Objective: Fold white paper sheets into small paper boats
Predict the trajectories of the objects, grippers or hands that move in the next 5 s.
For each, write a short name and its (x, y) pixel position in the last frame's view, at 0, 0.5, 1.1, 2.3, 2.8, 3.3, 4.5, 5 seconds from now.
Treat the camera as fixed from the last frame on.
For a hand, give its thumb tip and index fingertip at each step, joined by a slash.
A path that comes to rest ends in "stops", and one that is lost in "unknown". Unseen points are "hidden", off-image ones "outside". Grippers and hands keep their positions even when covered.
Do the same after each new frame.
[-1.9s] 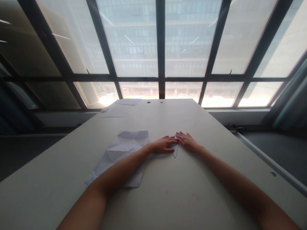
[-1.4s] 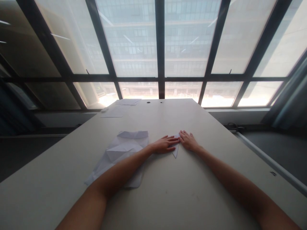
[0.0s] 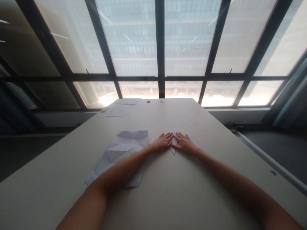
left hand: (172, 143)/(175, 136) (172, 142)/(176, 136) (174, 142)/(173, 134) (172, 145)/(179, 141) (171, 141)/(173, 137) (172, 141)/(173, 137) (168, 139)/(171, 136) (167, 136)/(170, 134)
right hand: (172, 146)/(173, 134) (173, 144)/(173, 134) (176, 141)/(177, 133) (178, 139)/(177, 133) (177, 139)/(178, 135) (178, 140)/(179, 138) (177, 141)/(177, 138) (179, 137)/(183, 127)

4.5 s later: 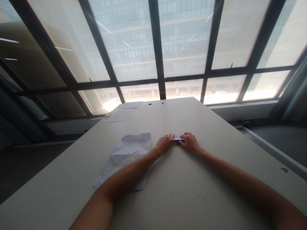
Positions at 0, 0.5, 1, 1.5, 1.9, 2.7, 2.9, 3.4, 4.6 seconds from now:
small folded white paper: (177, 139) (177, 138) (176, 142) (178, 144) (181, 142) (177, 140) (178, 141) (176, 142) (175, 145)
left hand: (171, 140)/(174, 137) (170, 137)/(173, 135) (170, 138)/(175, 135) (176, 148)/(182, 136) (178, 146)/(183, 141) (176, 143)/(179, 136) (177, 143)/(181, 140) (178, 144)/(179, 136) (176, 143)/(176, 135)
right hand: (180, 141)/(180, 139) (182, 137)/(185, 127) (182, 138)/(180, 139) (183, 140)/(178, 136) (186, 138)/(180, 133) (177, 143)/(176, 135) (180, 141)/(176, 137) (178, 144)/(174, 136) (177, 145)/(172, 137)

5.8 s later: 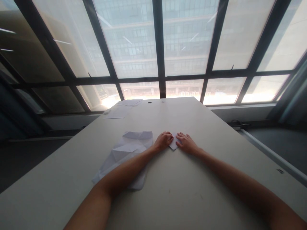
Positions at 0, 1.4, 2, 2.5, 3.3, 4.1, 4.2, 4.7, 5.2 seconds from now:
left hand: (173, 139)/(175, 140) (178, 151)/(181, 140) (179, 150)/(181, 144) (176, 144)/(182, 142) (175, 139)/(178, 139) (170, 136)/(173, 131) (170, 136)/(174, 131) (175, 142)/(177, 135) (178, 145)/(178, 135)
right hand: (177, 143)/(175, 136) (180, 139)/(177, 137) (180, 139)/(177, 136) (180, 139)/(178, 134) (176, 139)/(174, 136) (182, 137)/(180, 133) (182, 137)/(180, 133) (177, 141)/(174, 136) (177, 142)/(176, 135)

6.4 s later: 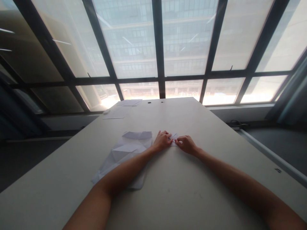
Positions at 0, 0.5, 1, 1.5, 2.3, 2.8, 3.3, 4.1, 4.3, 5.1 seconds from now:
left hand: (173, 140)/(172, 137) (174, 140)/(175, 139) (178, 145)/(178, 142) (178, 147)/(179, 143) (175, 142)/(177, 137) (176, 143)/(178, 135) (173, 140)/(170, 133) (173, 139)/(173, 136) (173, 140)/(173, 137) (175, 142)/(176, 139)
right hand: (176, 140)/(178, 145) (175, 141)/(172, 137) (179, 139)/(177, 138) (179, 140)/(174, 135) (179, 141)/(176, 142) (175, 141)/(175, 135) (179, 139)/(185, 133) (180, 138)/(182, 136) (181, 138)/(183, 136) (182, 138)/(187, 136)

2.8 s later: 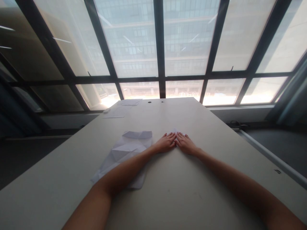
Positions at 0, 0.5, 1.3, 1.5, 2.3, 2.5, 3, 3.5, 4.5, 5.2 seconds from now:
left hand: (176, 143)/(178, 135) (174, 140)/(170, 133) (173, 139)/(173, 136) (173, 140)/(173, 137) (175, 142)/(176, 139) (175, 142)/(175, 133) (172, 134)/(172, 131) (172, 132)/(171, 132) (171, 135)/(174, 135) (172, 135)/(176, 133)
right hand: (175, 141)/(175, 135) (179, 139)/(185, 133) (180, 138)/(182, 136) (181, 138)/(183, 137) (182, 138)/(187, 136) (182, 137)/(185, 135) (181, 133)/(182, 135) (181, 132)/(182, 134) (181, 136)/(180, 137) (179, 136)/(178, 136)

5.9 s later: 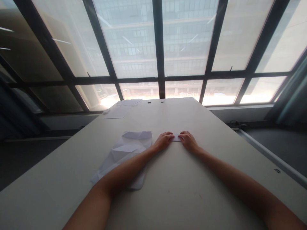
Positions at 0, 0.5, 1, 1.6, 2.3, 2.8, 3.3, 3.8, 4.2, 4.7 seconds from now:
left hand: (173, 139)/(176, 137) (178, 145)/(179, 136) (177, 146)/(181, 138) (178, 147)/(183, 140) (178, 146)/(181, 139) (178, 146)/(179, 136) (176, 141)/(174, 134) (177, 142)/(172, 138) (176, 141)/(172, 139) (175, 138)/(174, 137)
right hand: (180, 137)/(177, 137) (176, 141)/(175, 134) (180, 139)/(178, 133) (183, 140)/(177, 132) (190, 137)/(187, 127) (177, 141)/(175, 134) (177, 140)/(175, 137) (176, 141)/(175, 138) (176, 141)/(174, 138) (179, 140)/(175, 132)

